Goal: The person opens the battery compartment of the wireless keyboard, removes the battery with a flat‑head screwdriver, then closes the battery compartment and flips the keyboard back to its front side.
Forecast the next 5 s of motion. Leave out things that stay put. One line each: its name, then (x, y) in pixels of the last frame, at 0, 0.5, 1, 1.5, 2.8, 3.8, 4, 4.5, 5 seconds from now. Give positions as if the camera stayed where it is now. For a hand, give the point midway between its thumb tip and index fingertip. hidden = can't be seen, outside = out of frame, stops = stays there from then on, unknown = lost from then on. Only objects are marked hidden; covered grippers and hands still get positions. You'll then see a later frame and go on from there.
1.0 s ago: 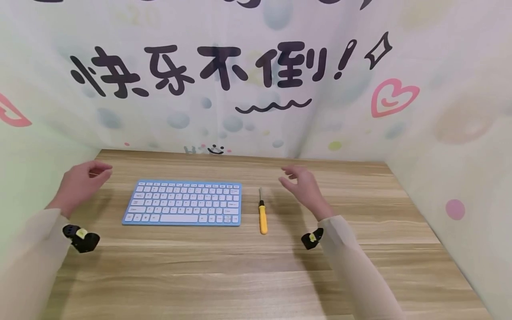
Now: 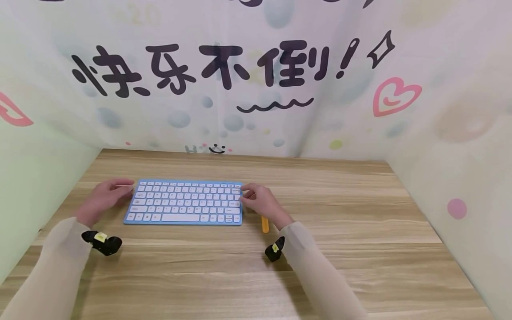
blue wireless keyboard: (185, 203) (185, 202) (185, 202) (185, 202) (182, 195) (186, 192) (184, 191) (180, 185) (179, 180)
left hand: (133, 183) (138, 187) (138, 189) (137, 188) (130, 177) (131, 173) (130, 171) (126, 159) (125, 149)
right hand: (238, 195) (236, 196) (236, 196) (236, 195) (238, 190) (242, 186) (242, 186) (239, 186) (237, 185)

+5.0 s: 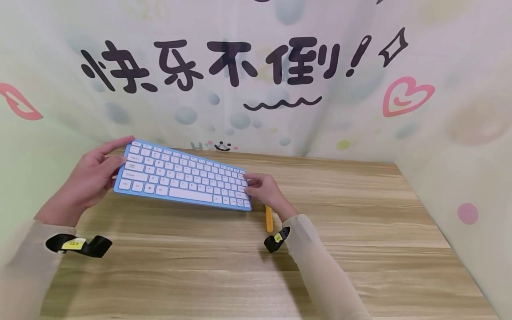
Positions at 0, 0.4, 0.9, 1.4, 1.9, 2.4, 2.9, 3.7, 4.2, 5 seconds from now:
blue wireless keyboard: (185, 177) (183, 174) (182, 171) (180, 167) (178, 163) (177, 156) (177, 149) (182, 144) (190, 139) (199, 139)
left hand: (132, 145) (128, 140) (129, 135) (130, 129) (132, 125) (139, 114) (147, 109) (154, 105) (165, 102) (180, 104)
right hand: (243, 183) (239, 183) (232, 185) (218, 189) (198, 195) (188, 190) (192, 180) (202, 169) (207, 168) (216, 167)

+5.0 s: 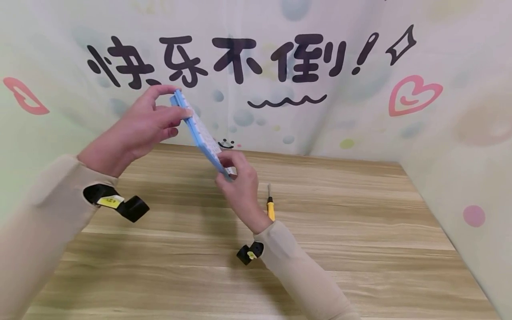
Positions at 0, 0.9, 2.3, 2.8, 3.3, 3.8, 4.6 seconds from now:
blue wireless keyboard: (203, 136) (220, 146) (233, 130) (237, 121) (242, 115) (243, 117) (237, 127)
small blue battery cover: hidden hidden (221, 94) (229, 83) (240, 73) (242, 73) (235, 85)
left hand: (184, 101) (207, 99) (194, 136) (189, 152) (195, 161) (198, 163) (192, 168)
right hand: (219, 164) (233, 163) (247, 151) (252, 143) (256, 138) (254, 137) (261, 129)

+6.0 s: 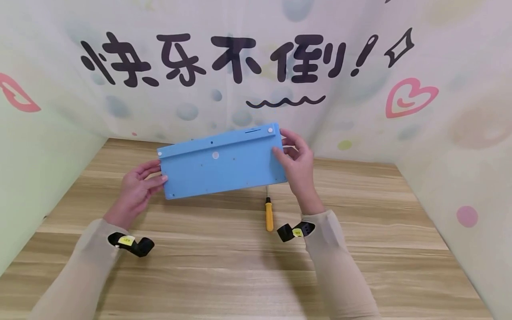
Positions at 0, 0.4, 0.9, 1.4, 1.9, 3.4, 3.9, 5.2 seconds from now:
blue wireless keyboard: (223, 163) (215, 170) (203, 179) (197, 186) (194, 192) (192, 197) stops
small blue battery cover: (254, 132) (252, 142) (244, 159) (239, 168) (235, 176) (232, 181) stops
left hand: (164, 170) (156, 170) (147, 171) (147, 174) (147, 180) (146, 187) (149, 179) (217, 172)
right hand: (275, 139) (271, 152) (261, 171) (253, 183) (249, 191) (245, 197) stops

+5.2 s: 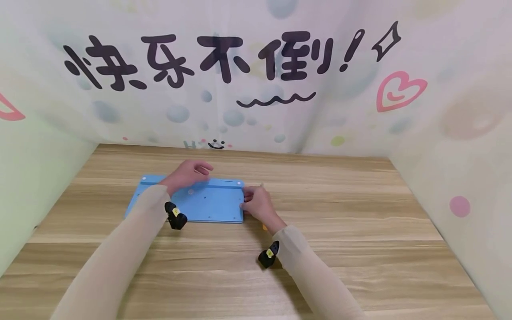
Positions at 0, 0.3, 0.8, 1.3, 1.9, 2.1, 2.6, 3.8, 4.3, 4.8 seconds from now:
left hand: (210, 173) (216, 175) (225, 182) stops

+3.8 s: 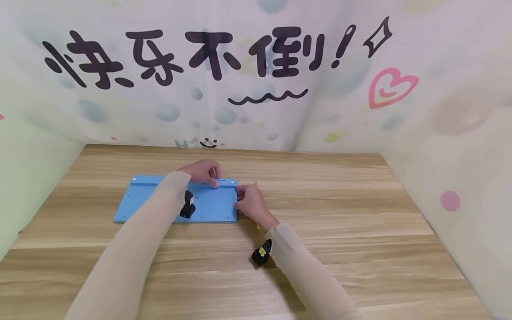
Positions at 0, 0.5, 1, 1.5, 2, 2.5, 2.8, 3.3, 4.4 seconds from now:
small blue battery cover: (222, 182) (222, 182) (222, 182) (222, 182) (222, 178) (220, 176) (217, 174) stops
left hand: (219, 182) (219, 181) (216, 180) (215, 180) (215, 177) (214, 173) (212, 171) stops

